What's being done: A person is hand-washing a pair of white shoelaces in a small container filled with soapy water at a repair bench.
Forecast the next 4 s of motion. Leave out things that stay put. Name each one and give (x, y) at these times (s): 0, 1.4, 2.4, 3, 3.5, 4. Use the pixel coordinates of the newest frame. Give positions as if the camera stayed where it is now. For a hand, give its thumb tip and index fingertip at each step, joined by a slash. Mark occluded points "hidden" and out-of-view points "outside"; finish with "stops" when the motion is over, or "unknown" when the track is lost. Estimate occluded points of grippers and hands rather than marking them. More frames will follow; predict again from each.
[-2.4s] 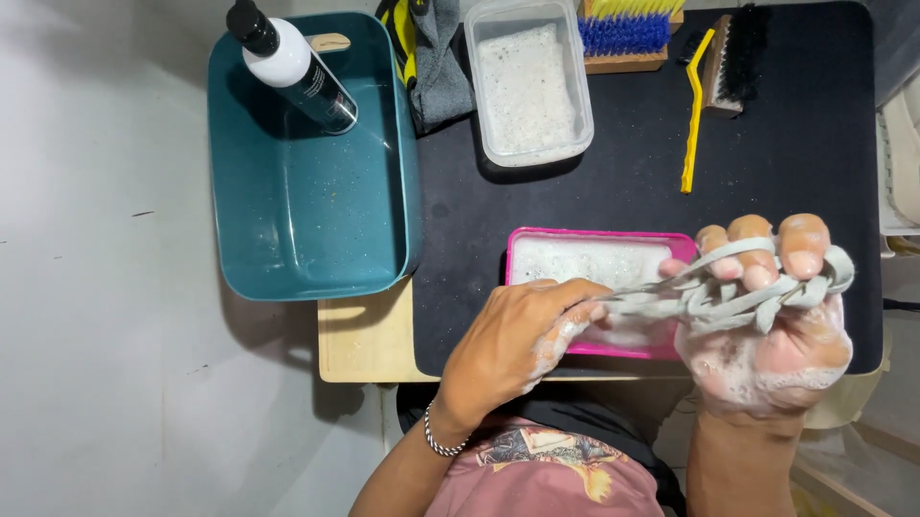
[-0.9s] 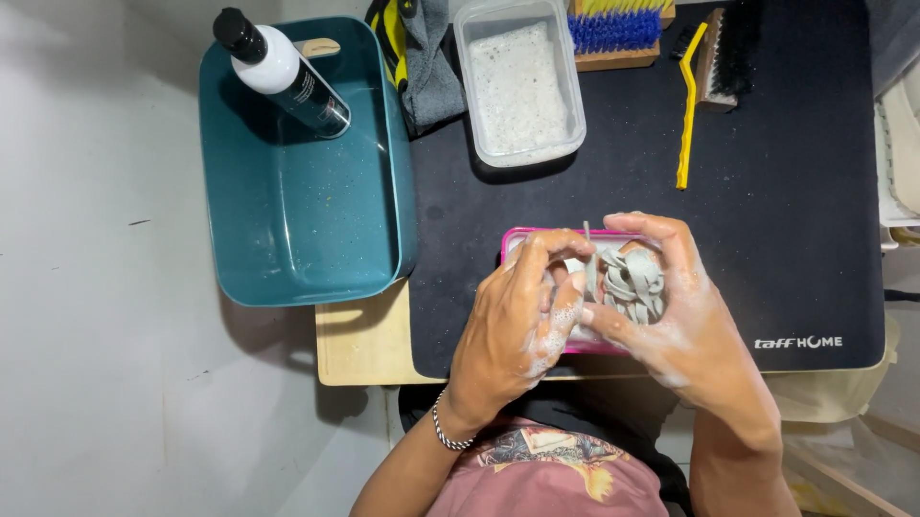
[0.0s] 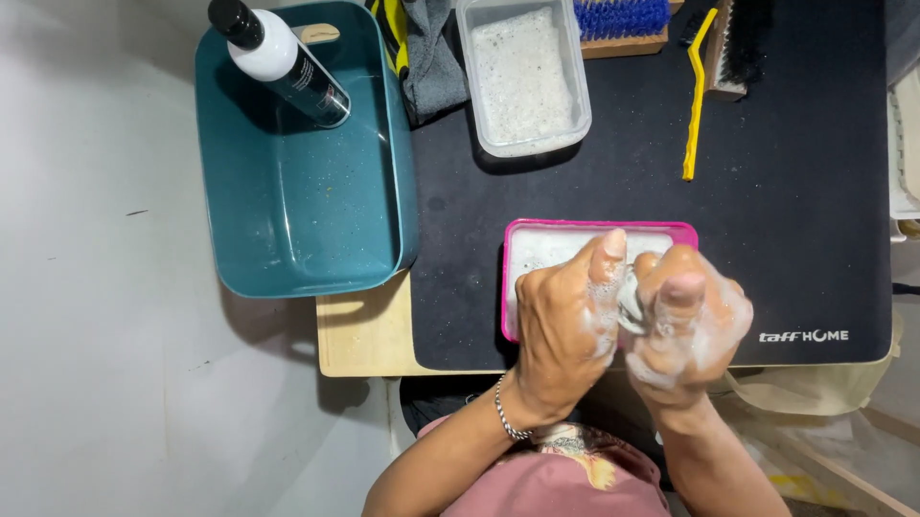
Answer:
white shoelaces: (628, 299) (653, 298) (607, 251) (591, 281) (673, 269) (629, 269)
left hand: (613, 251)/(601, 298) (635, 275)/(635, 291) (533, 263)/(554, 264) (516, 275)/(565, 259) (599, 341)/(618, 261) (546, 269)/(575, 249)
right hand: (682, 284)/(655, 327) (720, 230)/(698, 304) (637, 336)/(594, 292) (616, 319)/(609, 297) (685, 298)/(701, 267) (682, 304)/(665, 242)

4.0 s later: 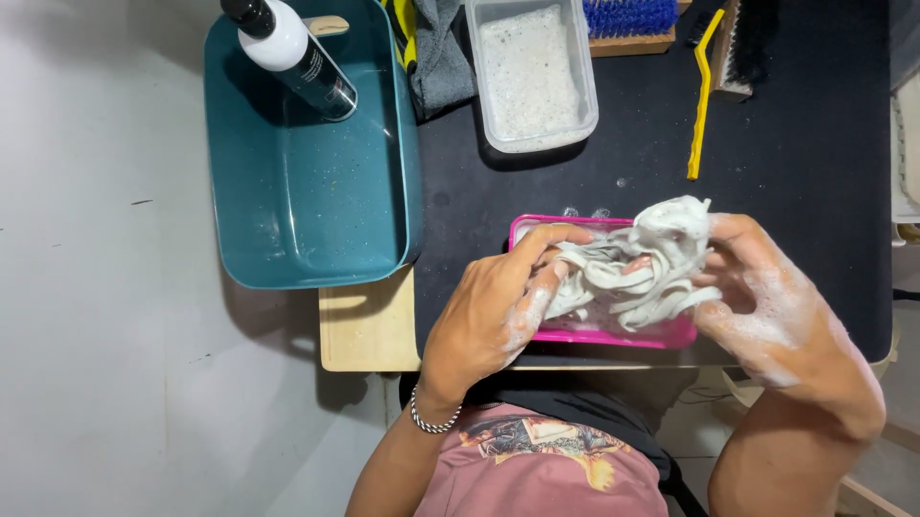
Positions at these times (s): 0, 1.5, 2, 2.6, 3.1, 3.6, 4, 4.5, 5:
white shoelaces: (640, 267) (617, 275) (606, 283) (666, 284) (733, 271) (637, 266) (756, 243) (673, 285) (782, 248)
left hand: (558, 266)/(587, 246) (581, 283)/(574, 269) (583, 277)/(582, 268) (588, 273)/(608, 250) (572, 301)/(601, 280) (620, 282)/(620, 243) (630, 311)/(631, 312) (642, 282)/(649, 263) (626, 315)/(615, 311)
right hand: (691, 303)/(675, 241) (643, 300)/(660, 274) (627, 315)/(633, 287) (646, 295)/(657, 270) (757, 242)/(777, 212) (648, 294)/(632, 269) (758, 302)/(780, 185) (644, 304)/(633, 269) (809, 233)/(788, 206)

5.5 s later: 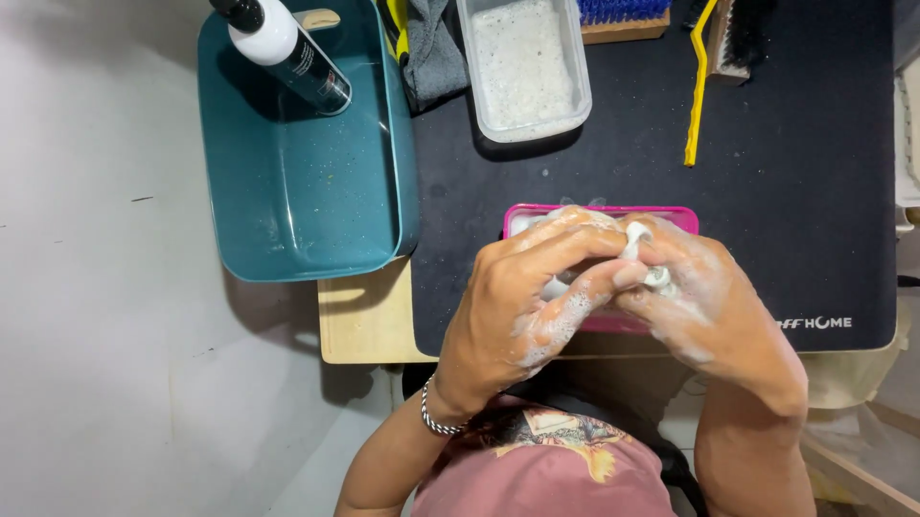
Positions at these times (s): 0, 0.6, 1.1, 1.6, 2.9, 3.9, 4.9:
white shoelaces: (644, 261) (720, 242) (624, 251) (729, 220) (655, 272) (608, 274) (599, 266)
left hand: (637, 272)/(651, 260) (609, 289)/(617, 281) (600, 250)/(587, 226) (595, 282)/(594, 281) (634, 291)/(642, 273) (599, 215)/(585, 281) (602, 198)/(579, 266)
right hand: (608, 282)/(635, 291) (738, 227)/(730, 206) (621, 273)/(616, 267) (747, 218)/(733, 168) (687, 262)/(657, 322) (654, 257)/(614, 283) (618, 224)/(615, 292)

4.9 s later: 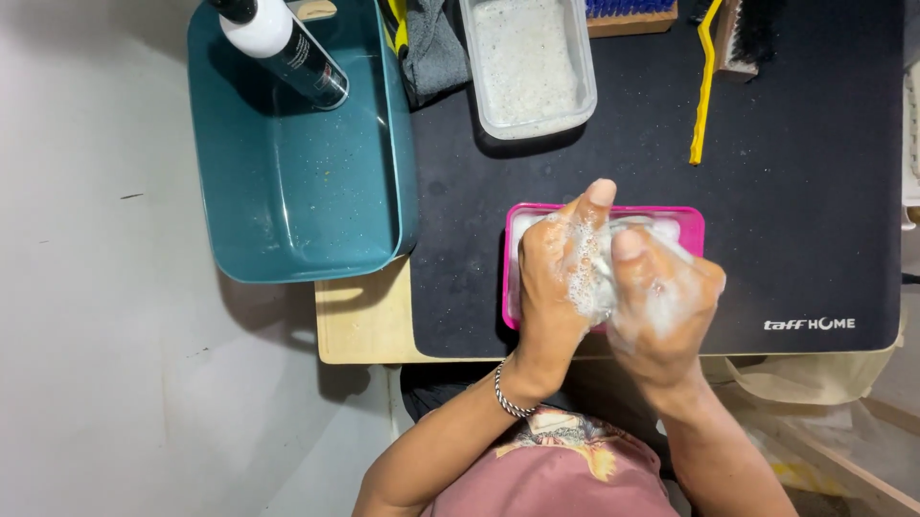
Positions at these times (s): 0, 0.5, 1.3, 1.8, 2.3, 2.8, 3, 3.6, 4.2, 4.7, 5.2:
white shoelaces: (604, 270) (615, 276) (617, 261) (615, 255) (623, 252) (617, 265) (614, 266) (691, 256) (629, 274) (688, 251) (633, 288)
left hand: (609, 202)/(583, 270) (609, 207)/(592, 261) (597, 207)/(581, 276) (593, 235)/(558, 265) (597, 260)/(585, 255) (576, 267)/(578, 253) (567, 268)/(575, 263) (625, 307)/(624, 315) (639, 330)/(622, 297) (633, 298)/(644, 276) (626, 320)/(629, 282)
right hand: (623, 227)/(619, 296) (671, 191)/(673, 244) (652, 205)/(646, 274) (640, 205)/(636, 224) (628, 266)/(614, 243) (670, 295)/(634, 285) (674, 305)/(650, 304) (753, 283)/(787, 244) (629, 285)/(616, 266) (714, 253)/(708, 283) (608, 313)/(587, 274)

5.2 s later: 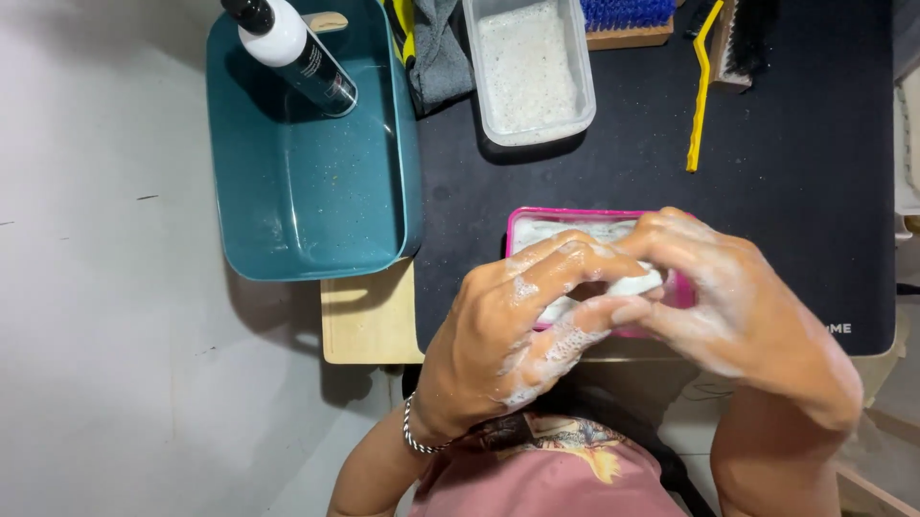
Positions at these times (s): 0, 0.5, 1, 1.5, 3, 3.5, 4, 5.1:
white shoelaces: (635, 283) (805, 232) (674, 229) (800, 185) (826, 214) (666, 241) (846, 193) (611, 283)
left hand: (628, 309)/(630, 275) (643, 315)/(653, 307) (644, 307)/(653, 283) (649, 300)/(653, 266) (618, 307)/(647, 295) (621, 268)/(651, 167) (602, 282)/(614, 300) (620, 310)/(636, 254)
right hand: (611, 309)/(591, 272) (847, 296)/(815, 247) (648, 328)/(637, 234) (775, 232)/(765, 174) (864, 286)/(825, 223) (666, 284)/(635, 250) (918, 164)/(854, 142) (617, 301)/(634, 295)

